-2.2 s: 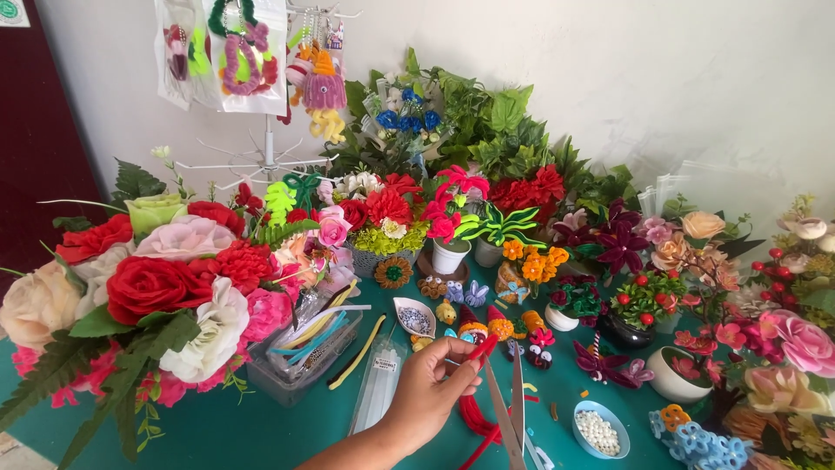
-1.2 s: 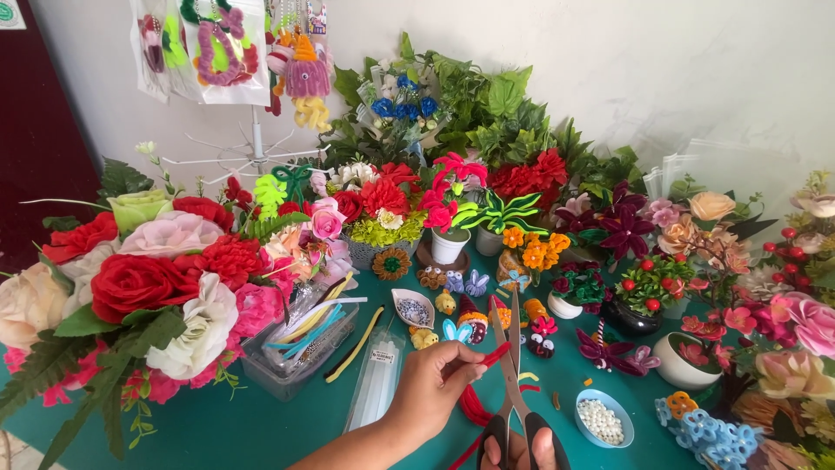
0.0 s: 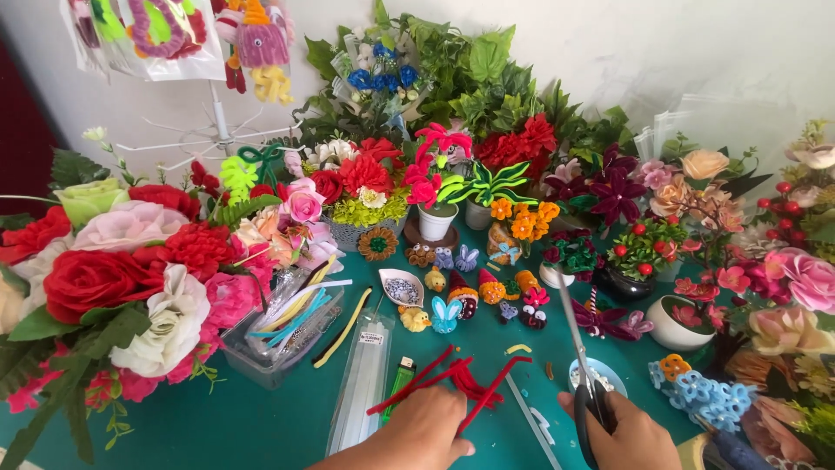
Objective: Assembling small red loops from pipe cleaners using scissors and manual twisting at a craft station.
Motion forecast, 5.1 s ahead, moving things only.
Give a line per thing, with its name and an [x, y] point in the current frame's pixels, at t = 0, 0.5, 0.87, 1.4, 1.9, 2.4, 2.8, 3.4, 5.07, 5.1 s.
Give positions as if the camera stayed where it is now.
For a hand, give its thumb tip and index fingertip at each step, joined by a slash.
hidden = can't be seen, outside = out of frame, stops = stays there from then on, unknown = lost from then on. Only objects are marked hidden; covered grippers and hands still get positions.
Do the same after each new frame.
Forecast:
black-handled scissors: [583, 368] [550, 424] [542, 421] [527, 414] stops
red pipe cleaner: [485, 396] [446, 383] [484, 359] [486, 380] [473, 367] [489, 357] [473, 368] [469, 381] [432, 399] [433, 398]
left hand: [473, 445]/[463, 422] [456, 370]/[459, 366] [479, 379]/[487, 367] [483, 385]/[492, 380] [446, 327]/[458, 314] [450, 324]/[465, 301] [439, 338]/[478, 305] [453, 335]/[467, 325] [407, 314]/[424, 321] [410, 314]/[429, 317]
right hand: [560, 393]/[590, 433] [551, 460]/[586, 468] [561, 440]/[570, 435] [536, 398]/[523, 389] [501, 400]/[501, 401] [519, 402]/[511, 398] [500, 407]/[486, 418] [489, 414]/[479, 408] [454, 456]/[442, 423] [454, 453]/[444, 421]

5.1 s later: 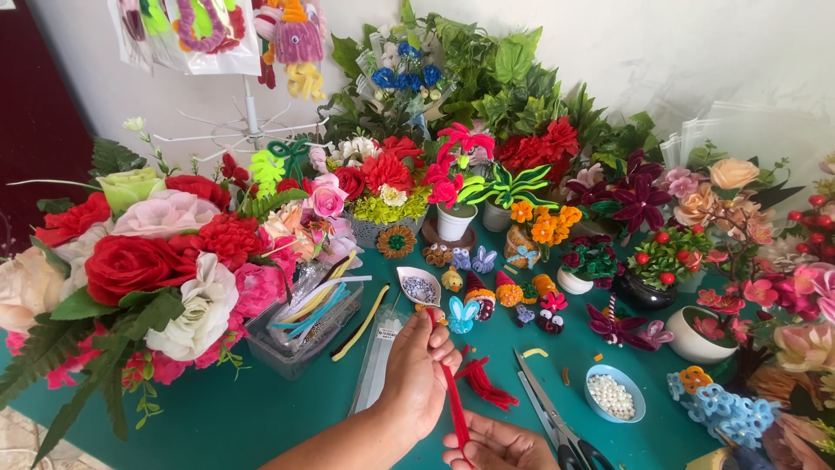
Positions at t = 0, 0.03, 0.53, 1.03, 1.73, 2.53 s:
red pipe cleaner: [453, 394] [454, 393] [475, 376] [452, 400] [449, 398] [479, 346]
left hand: [425, 311]/[441, 318] [427, 310]/[446, 314] [463, 316]/[493, 304] [428, 310]/[443, 328] [423, 306]/[429, 334] [486, 343]/[501, 340]
right hand: [467, 453]/[455, 420] [467, 451]/[456, 418] [485, 444]/[469, 420] [457, 463]/[448, 421] [464, 453]/[453, 426] [509, 406]/[492, 394]

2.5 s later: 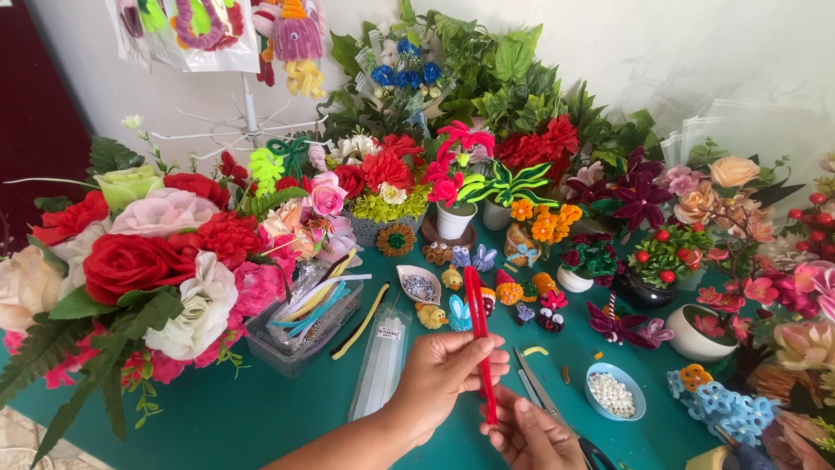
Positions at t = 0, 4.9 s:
black-handled scissors: [543, 398] [521, 384]
red pipe cleaner: [481, 346] [498, 332]
right hand: [512, 406]/[495, 394] [580, 412]/[487, 395]

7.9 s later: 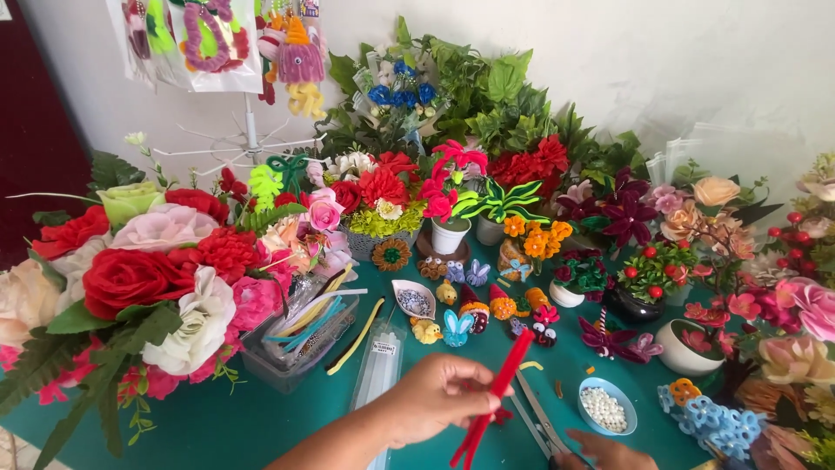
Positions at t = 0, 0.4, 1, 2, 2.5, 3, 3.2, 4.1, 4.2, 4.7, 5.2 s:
black-handled scissors: [548, 431] [539, 385] stops
red pipe cleaner: [496, 392] [515, 408] [508, 431] [503, 421] [503, 418] [514, 413] [514, 417] [508, 421] [505, 418] [482, 417] [477, 466]
short red pipe cleaner piece: hidden [536, 418] [531, 447] outside outside outside outside outside outside outside [508, 414]
left hand: [497, 401]/[508, 391] [513, 430]/[511, 399] [520, 433]/[522, 425] [505, 395]/[511, 393] [503, 391]/[508, 386] [501, 376]/[520, 378] [503, 387]/[523, 386] [515, 394]/[525, 395] [518, 393]/[525, 398] [503, 414]/[501, 395] [512, 396]/[520, 385]
right hand: [565, 433]/[594, 449] [530, 419]/[527, 421] [530, 415]/[538, 414] [504, 432]/[502, 417] [501, 430]/[500, 417] [515, 430]/[517, 409] [512, 432]/[508, 414] [504, 433]/[500, 414] [504, 432]/[499, 413] outside [513, 443]/[513, 429]

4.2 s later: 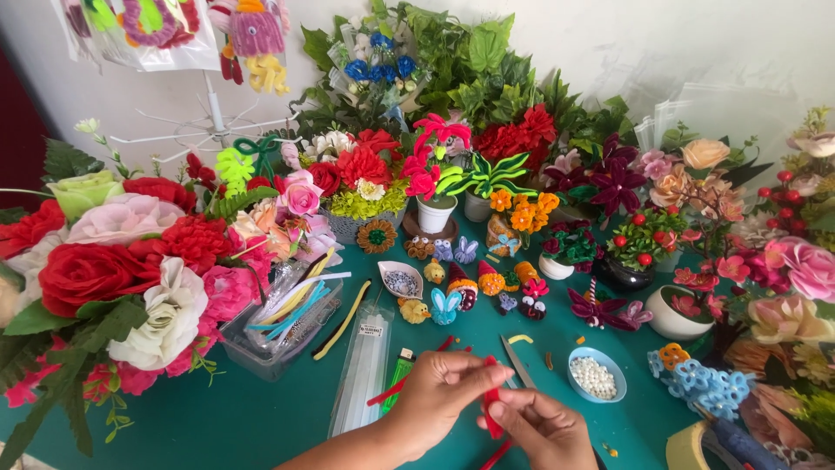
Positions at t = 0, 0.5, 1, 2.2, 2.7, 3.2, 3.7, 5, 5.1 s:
red pipe cleaner: [492, 398] [469, 398] [465, 447] [465, 447] [465, 447] [465, 447] [465, 447] [452, 322] [452, 321]
short red pipe cleaner piece: [497, 456] [491, 468] [496, 394] [494, 373] [489, 367] [483, 364] [497, 374] [523, 375] [523, 375]
left hand: [504, 373]/[512, 378] [491, 394]/[490, 374] [499, 376]/[507, 364] [488, 362]/[502, 353] [488, 358]/[499, 354] [484, 354]/[495, 350] [493, 366]/[502, 362] [458, 338]/[458, 332] [456, 336]/[456, 328]
right hand: [494, 410]/[490, 392] [504, 458]/[501, 456] [503, 421]/[503, 407] [502, 401]/[503, 389] [492, 401]/[502, 378] [490, 406]/[499, 388] [501, 402]/[502, 388] [524, 398]/[527, 387] [523, 399]/[526, 388]

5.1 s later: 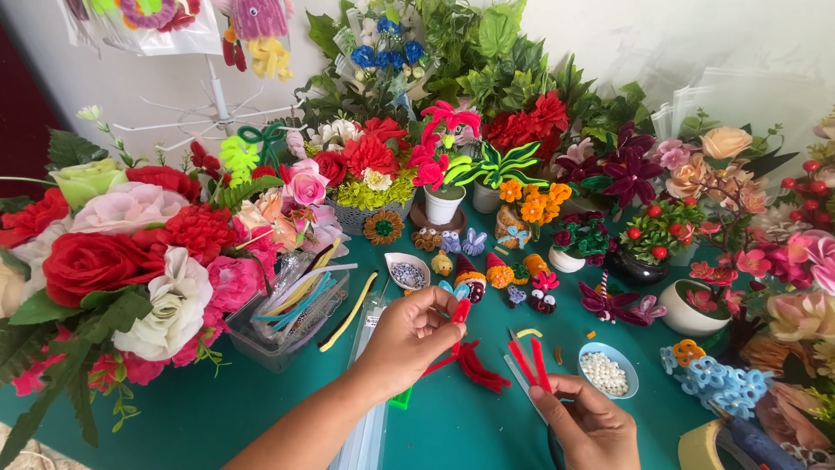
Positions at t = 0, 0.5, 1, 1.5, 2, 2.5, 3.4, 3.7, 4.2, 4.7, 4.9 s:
red pipe cleaner: [461, 313] [472, 329] [482, 341] [485, 350] [494, 362] [508, 395] [542, 386] stops
short red pipe cleaner piece: [532, 369] [525, 368] [506, 380] [508, 383] [520, 382] [533, 378] [555, 378] stops
left hand: [464, 329]/[464, 321] [475, 338]/[474, 336] [486, 355]/[487, 349] [489, 369]/[479, 356] [490, 380]/[493, 349] [496, 399]/[506, 389] [499, 420]/[505, 399] [518, 414]/[519, 397] [516, 414]/[513, 398] [517, 407]/[517, 401] [513, 387]/[517, 391]
right hand: [532, 393]/[535, 382] [523, 403]/[525, 389] [507, 418]/[509, 405] [506, 418]/[510, 407] [515, 416]/[520, 400] [526, 383]/[528, 381] [546, 378]/[542, 371] [536, 383]/[535, 375] [534, 384]/[535, 377] [540, 383]/[541, 373] [546, 381]/[546, 371]

